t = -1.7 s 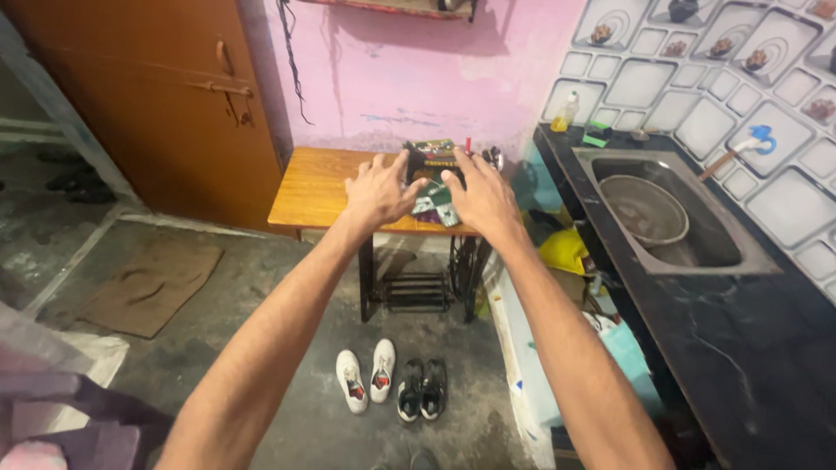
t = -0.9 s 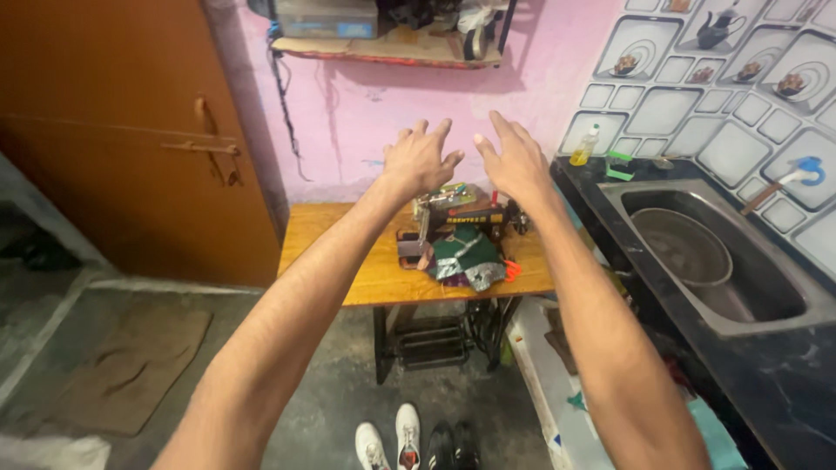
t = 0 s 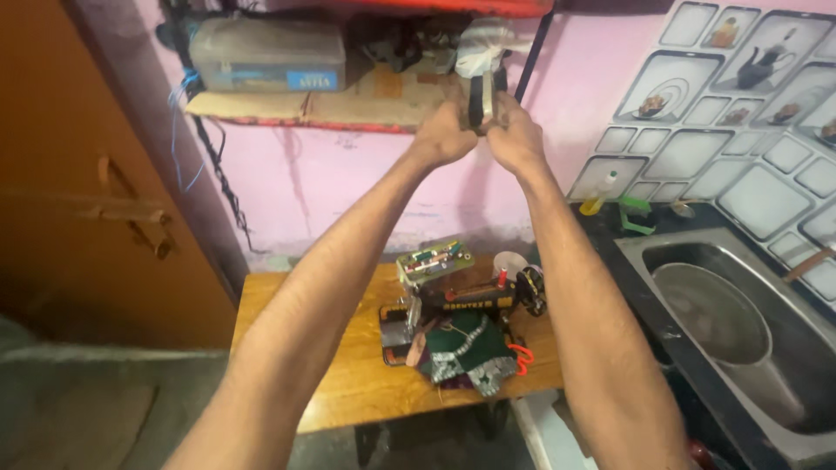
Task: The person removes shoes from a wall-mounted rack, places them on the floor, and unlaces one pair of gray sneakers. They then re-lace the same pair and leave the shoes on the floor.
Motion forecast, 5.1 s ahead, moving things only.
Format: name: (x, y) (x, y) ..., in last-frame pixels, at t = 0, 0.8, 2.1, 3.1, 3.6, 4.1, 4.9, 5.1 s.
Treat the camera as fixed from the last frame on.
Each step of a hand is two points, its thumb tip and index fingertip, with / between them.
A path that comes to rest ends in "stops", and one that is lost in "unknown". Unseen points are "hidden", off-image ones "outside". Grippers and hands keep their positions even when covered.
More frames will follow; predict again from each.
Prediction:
shoe brush with black bristles: (482, 101) (480, 129) outside outside outside outside outside outside
left hand: (469, 131)/(465, 97) (484, 160)/(473, 129) outside outside outside outside outside outside
right hand: (488, 121)/(496, 93) (473, 128)/(483, 141) outside outside outside outside outside outside

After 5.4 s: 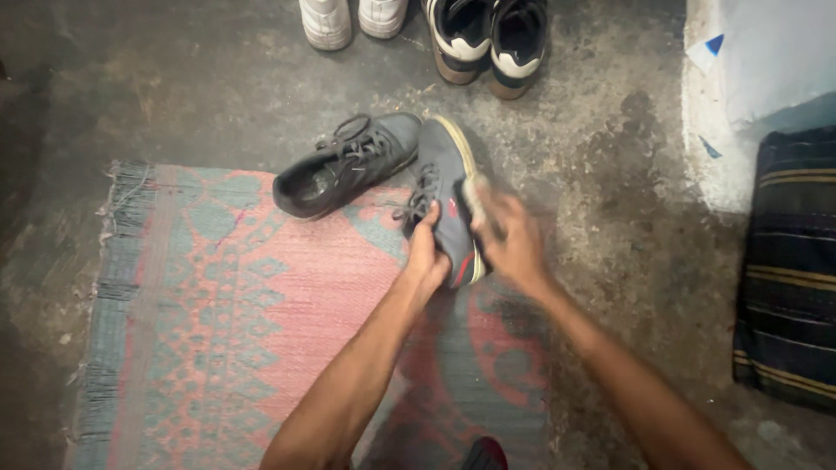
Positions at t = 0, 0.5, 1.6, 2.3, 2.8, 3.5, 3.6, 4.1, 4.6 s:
shoe brush with black bristles: (475, 209) (455, 171) (315, 230) (490, 69) (439, 263) (487, 244) (487, 244) (491, 229) (491, 220)
gray lace-up sneaker: (448, 196) (455, 164) (461, 158) (446, 129) (420, 92) (421, 196) (416, 201) (410, 210) (416, 219)
left hand: (436, 202)/(452, 199) (423, 164)/(451, 165) (443, 187)/(451, 174) (445, 168)/(431, 136) (435, 112)/(431, 100) (407, 243)/(413, 214) (396, 235)/(399, 206) (434, 241)/(435, 224) (412, 235)/(422, 222)
right hand: (478, 224)/(481, 191) (465, 201)/(461, 163) (358, 238)/(322, 243) (489, 81)/(507, 46) (447, 270)/(450, 241) (493, 214)/(496, 188) (477, 225)/(484, 199) (494, 213)/(498, 189) (416, 260)/(435, 237)

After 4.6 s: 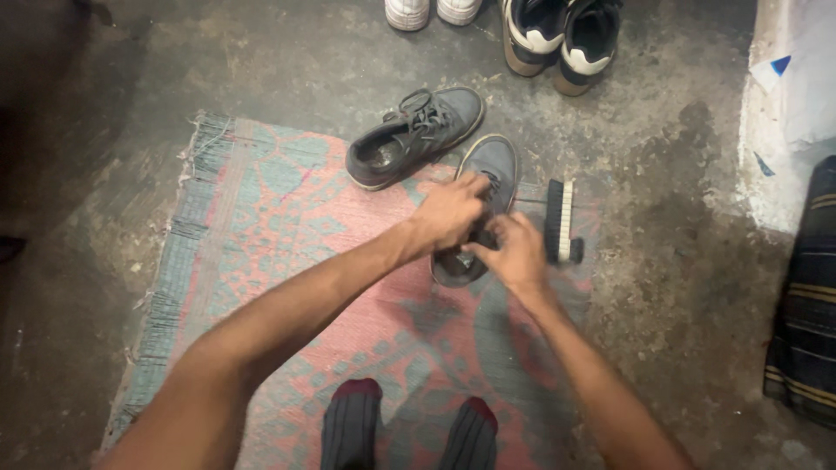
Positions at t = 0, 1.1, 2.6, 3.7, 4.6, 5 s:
gray lace-up sneaker: (475, 209) (475, 202) (460, 203) (467, 209) (471, 194) (475, 204)
left hand: (471, 224)/(483, 212) (451, 203)/(446, 198) (439, 213)/(446, 185) (436, 185)/(446, 172) (414, 158)/(412, 153) (453, 182)/(460, 169)
right hand: (469, 248)/(492, 229) (474, 200)/(474, 195) (455, 225)/(463, 208) (485, 221)/(493, 213) (491, 214)/(502, 214) (488, 217)/(502, 203)

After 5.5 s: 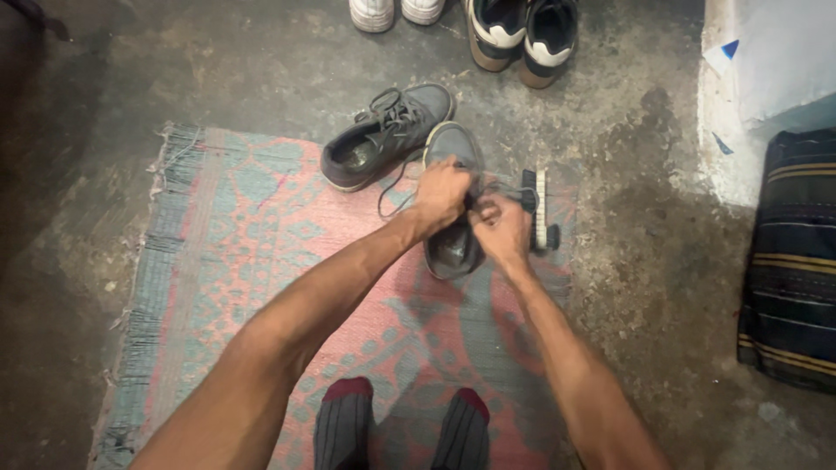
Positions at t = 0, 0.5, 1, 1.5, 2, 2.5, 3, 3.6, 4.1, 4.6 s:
left hand: (459, 198)/(471, 183) (443, 189)/(447, 168) (460, 189)/(463, 184) (454, 204)/(461, 184) (414, 142)/(415, 136) (411, 162)/(390, 121) (442, 189)/(435, 186) (485, 130)/(479, 139) (438, 234)/(423, 211) (438, 231)/(426, 212)
right hand: (471, 215)/(479, 201) (478, 207)/(487, 203) (478, 205)/(488, 201) (473, 210)/(484, 203) (482, 202)/(490, 201) (466, 215)/(479, 211) (462, 211)/(468, 188) (569, 177)/(561, 199) (459, 214)/(453, 202) (456, 198)/(443, 192)

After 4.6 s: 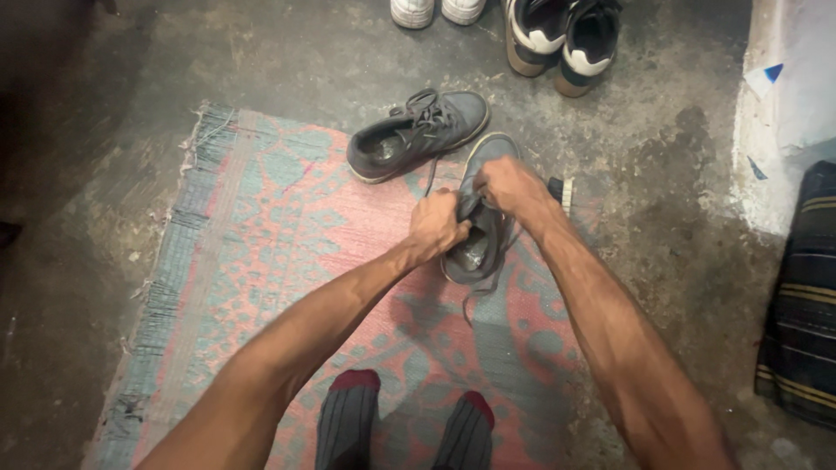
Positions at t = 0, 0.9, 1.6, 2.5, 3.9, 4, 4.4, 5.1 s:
gray lace-up sneaker: (479, 209) (480, 210) (460, 217) (458, 219) (464, 213) stops
left hand: (468, 226)/(457, 205) (473, 214)/(461, 151) (444, 230)/(423, 179) (446, 223)/(432, 167) (451, 234)/(430, 170) (451, 233)/(430, 170) (446, 233)/(431, 171) (446, 226)/(431, 171)
right hand: (489, 193)/(476, 186) (493, 191)/(484, 179) (474, 185)/(469, 178) (480, 168)/(469, 166) (463, 195)/(445, 192) (468, 192)/(456, 188) (471, 181)/(461, 172) (473, 168)/(461, 163)

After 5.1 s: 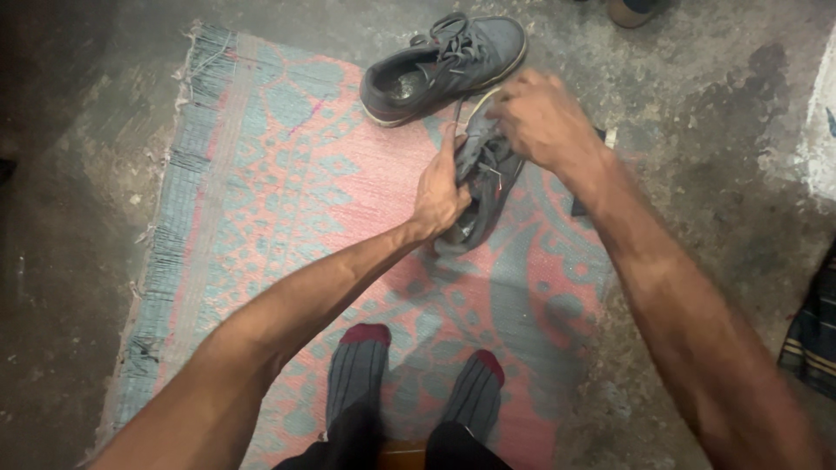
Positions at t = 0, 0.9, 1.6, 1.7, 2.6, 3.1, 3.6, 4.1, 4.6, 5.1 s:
gray lace-up sneaker: (482, 170) (480, 161) (482, 162) (482, 163) (477, 177) (481, 174) (480, 173) (499, 165) (495, 164) (490, 164)
left hand: (461, 186)/(450, 121) (462, 178)/(448, 110) (458, 179)/(446, 126) (463, 182)/(452, 132) (488, 160)/(491, 149) (494, 148)/(499, 144) (500, 165)/(503, 158) (503, 129)/(512, 127) (501, 143)/(528, 133) (521, 141)/(526, 135)
right hand: (500, 121)/(487, 114) (481, 147)/(460, 137) (693, 14)/outside (731, 36)/(729, 22) (500, 173)/(505, 166) (488, 192)/(503, 175) (478, 202)/(502, 183) (509, 188)/(523, 180) (503, 186)/(514, 174) (506, 180)/(513, 172)

